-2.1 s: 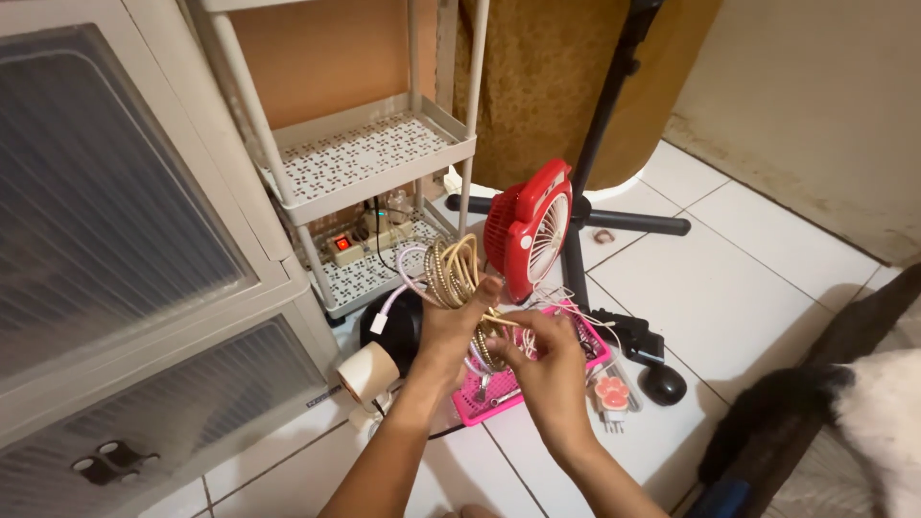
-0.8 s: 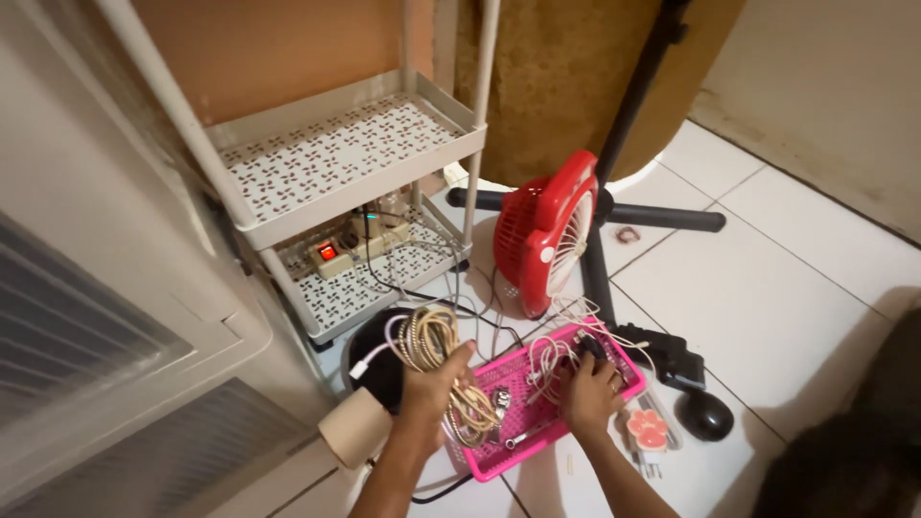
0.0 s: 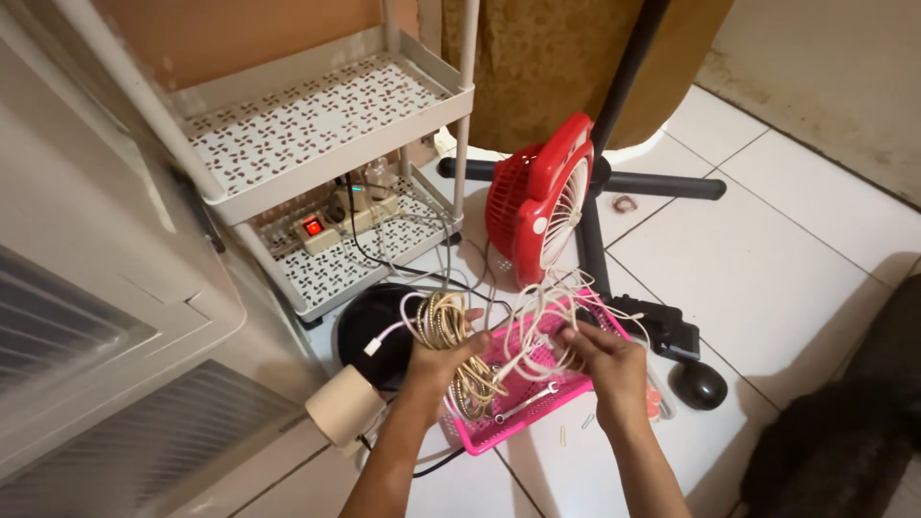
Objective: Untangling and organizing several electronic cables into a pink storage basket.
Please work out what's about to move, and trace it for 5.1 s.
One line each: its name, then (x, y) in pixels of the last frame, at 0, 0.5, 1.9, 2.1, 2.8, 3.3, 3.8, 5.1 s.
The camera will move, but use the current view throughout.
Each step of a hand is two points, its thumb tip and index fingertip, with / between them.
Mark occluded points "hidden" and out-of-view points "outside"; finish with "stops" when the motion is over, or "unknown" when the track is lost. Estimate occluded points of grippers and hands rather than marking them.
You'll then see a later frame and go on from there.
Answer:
bundle of gold, cream and lilac cables: (456, 353) (490, 354) (514, 353) (513, 365) (506, 359) (497, 325) (476, 298) (466, 313)
coiled white cable: (538, 328) (519, 367) hidden hidden hidden hidden hidden hidden
thin loose white cable: (593, 295) (593, 295) (593, 295) (593, 295) (637, 244) (623, 257) (569, 279) (549, 286)
left hand: (489, 338)/(474, 319) (516, 355)/(517, 333) (544, 330)/(534, 327) (541, 349)/(535, 345) (531, 340)/(541, 326) (532, 319)/(519, 272) (531, 286)/(522, 259) (499, 293)/(506, 285)
right hand: (571, 332)/(570, 321) (534, 359)/(531, 341) (608, 312)/(625, 277) (584, 304)/(585, 269) (674, 227)/(658, 232) (674, 237)/(645, 245) (620, 247)/(599, 246) (592, 293)/(576, 265)

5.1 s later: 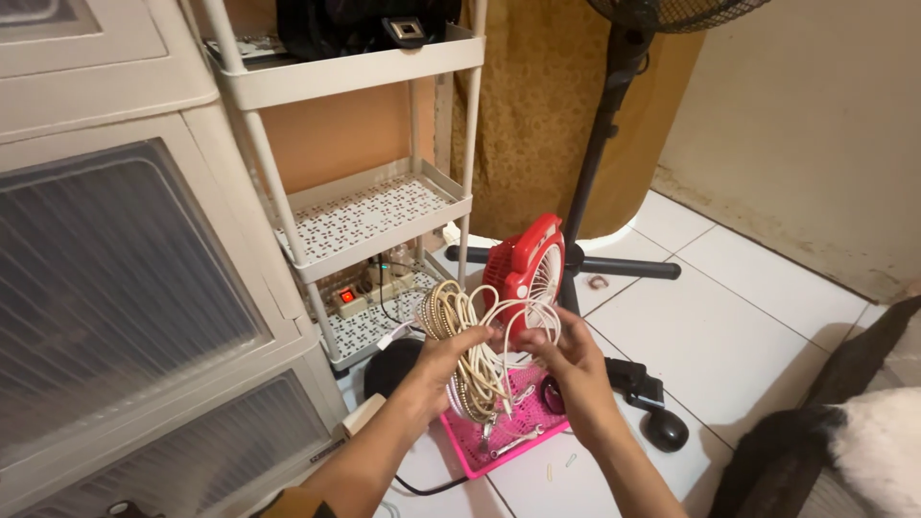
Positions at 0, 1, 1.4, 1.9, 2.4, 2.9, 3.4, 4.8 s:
bundle of gold, cream and lilac cables: (468, 347) (498, 352) (501, 357) (490, 348) (463, 307) (457, 324) (478, 336) (461, 333)
thin loose white cable: (521, 322) (536, 333) (529, 339) (508, 344) (491, 339) (487, 344) (496, 318) hidden
left hand: (490, 331)/(495, 328) (535, 353)/(542, 325) (533, 362)/(540, 335) (521, 349)/(527, 329) (486, 294)/(498, 281) (479, 319)/(489, 306) (498, 320)/(502, 309) (487, 335)/(480, 314)
right hand: (550, 328)/(542, 313) (575, 308)/(573, 316) (557, 313)/(548, 314) (533, 317)/(524, 303) (508, 421)/(491, 392) (551, 355)/(529, 357) (530, 355)/(526, 330) (589, 405)/(582, 396)

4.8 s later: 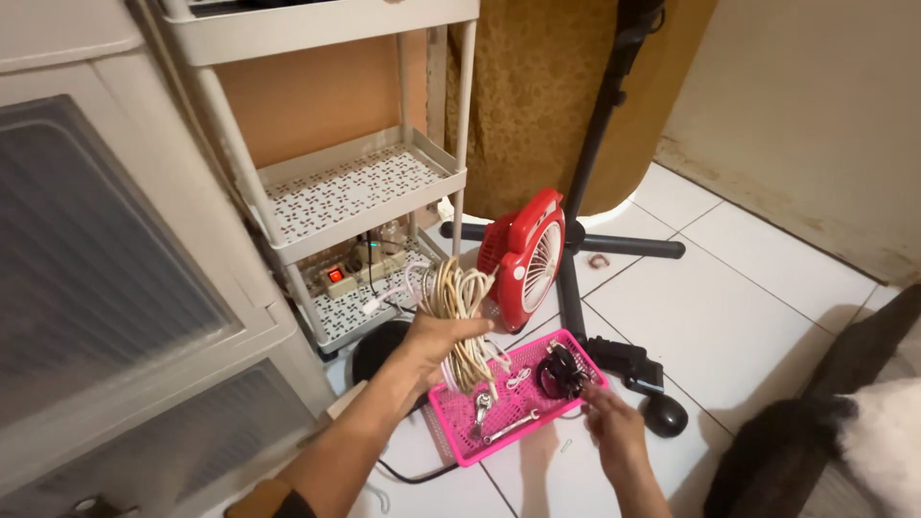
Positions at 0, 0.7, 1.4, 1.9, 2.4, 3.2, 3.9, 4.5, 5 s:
bundle of gold, cream and lilac cables: (460, 322) (488, 374) (489, 388) (491, 401) (487, 402) (508, 413) (514, 413) (513, 407) (502, 403)
yellow rubber band: (552, 461) (552, 461) (552, 461) (552, 461) (562, 457) (557, 412) (548, 400) (544, 410) (537, 408)
left hand: (490, 325)/(481, 302) (515, 365)/(509, 352) (516, 378)/(506, 359) (519, 393)/(512, 377) (515, 395)/(508, 380) (536, 404)/(530, 389) (540, 401)/(535, 388) (538, 408)/(534, 396) (516, 395)/(511, 386)
right hand: (593, 395)/(586, 385) (612, 431)/(612, 426) (581, 450)/(584, 448) (575, 471)/(571, 476) (568, 468)/(567, 474) (572, 431)/(570, 426) (558, 424)/(561, 417) (558, 421)/(558, 411) (557, 421)/(542, 411)

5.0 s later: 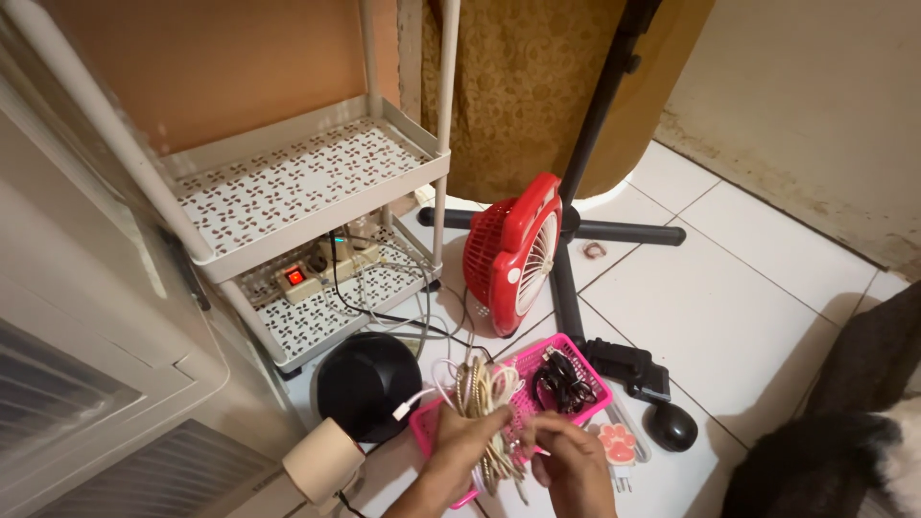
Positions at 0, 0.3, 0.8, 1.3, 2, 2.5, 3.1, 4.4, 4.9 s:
bundle of gold, cream and lilac cables: (486, 417) (484, 426) (508, 423) (529, 437) (538, 439) (539, 451) (501, 433) (495, 414) (515, 410)
yellow rubber band: (530, 436) (568, 423) (528, 428) hidden hidden hidden hidden hidden hidden
left hand: (503, 408)/(496, 396) (513, 420)/(504, 398) (526, 439)/(521, 411) (536, 452)/(550, 422) (526, 461)/(536, 440) (530, 447)/(538, 383) (536, 446)/(530, 397) (516, 392)/(513, 394) (516, 381)/(523, 379)
right hand: (549, 437)/(533, 426) (560, 419)/(565, 384) (481, 464)/(537, 344) (490, 468)/(530, 375) (516, 462)/(540, 420) (523, 482)/(553, 395) (571, 452)/(553, 432) (477, 487)/(491, 474) (521, 435)/(514, 403)

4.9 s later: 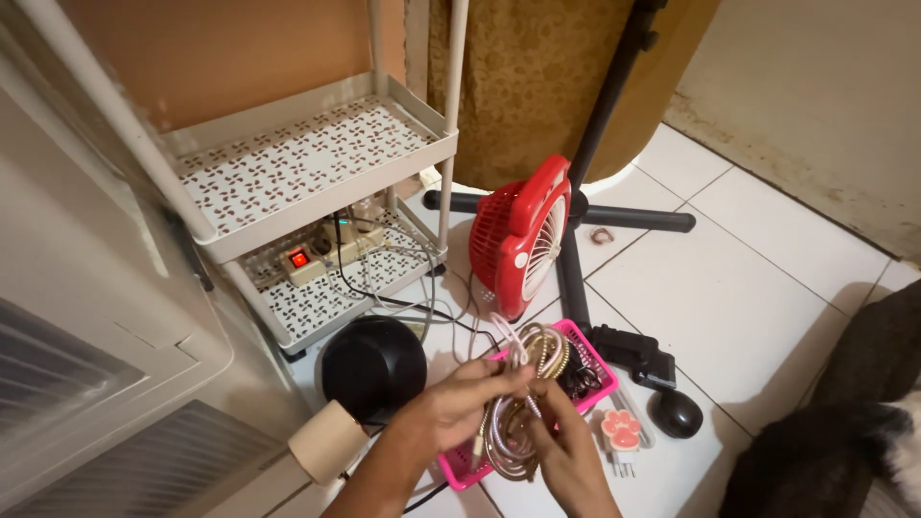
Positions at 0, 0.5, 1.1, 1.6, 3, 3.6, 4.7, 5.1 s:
bundle of gold, cream and lilac cables: (520, 399) (530, 404) (530, 422) (523, 430) (518, 437) (533, 449) (521, 426) (519, 436)
yellow rubber band: hidden (545, 392) (549, 411) hidden (554, 413) (555, 429) (535, 421) (527, 418)
left hand: (522, 370)/(528, 368) (513, 380)/(503, 385) (530, 387)/(521, 387) (546, 457)/(555, 404) (533, 449)/(537, 435) (551, 480)/(562, 445) (532, 438)/(524, 402) (543, 470)/(547, 428)
right hand: (525, 423)/(519, 391) (547, 428)/(545, 404) (545, 434)/(545, 415) (547, 458)/(538, 419) (632, 434)/(609, 419) (580, 444)/(571, 421) (552, 461)/(528, 440) (596, 468)/(566, 450)

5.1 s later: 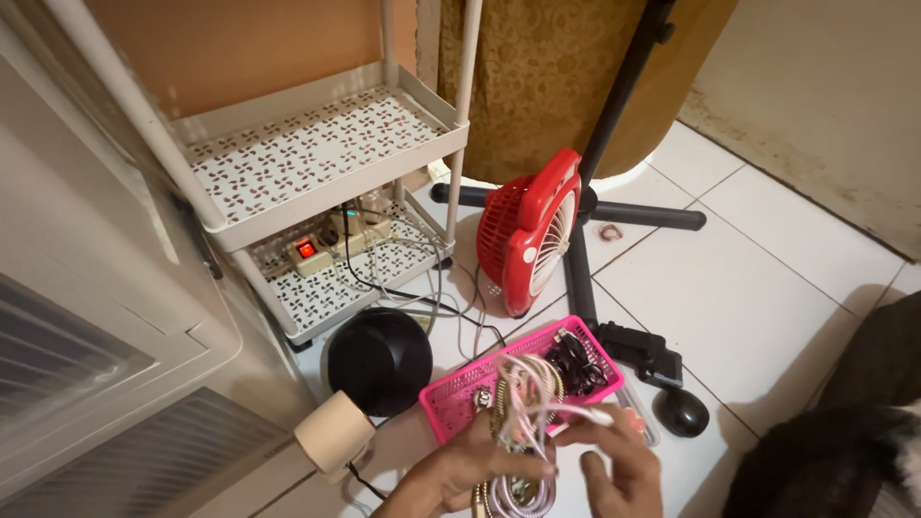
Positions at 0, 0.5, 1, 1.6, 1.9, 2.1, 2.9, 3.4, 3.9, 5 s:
bundle of gold, cream and lilac cables: (521, 432) (511, 398) (513, 413) (496, 430) (495, 432) (486, 427) (541, 418) (542, 426) (485, 403) (481, 404)
yellow rubber band: (530, 413) (513, 399) hidden hidden hidden hidden hidden hidden hidden (482, 401)
left hand: (545, 466)/(549, 423) (476, 380)/(515, 387) (511, 384)/(527, 380) (515, 397)/(522, 393) (521, 403)/(523, 394) (512, 395)/(514, 391) (489, 373)/(503, 367) (508, 422)/(521, 414) (519, 401)/(515, 399) (440, 348)/(484, 343)
right hand: (598, 464)/(569, 446) (498, 443)/(533, 380) (543, 430)/(513, 416) (526, 422)/(527, 409) (527, 424)/(528, 410) (537, 436)/(534, 425) (556, 425)/(519, 417) (581, 422)/(532, 413) (562, 419)/(523, 399) (549, 434)/(546, 398)

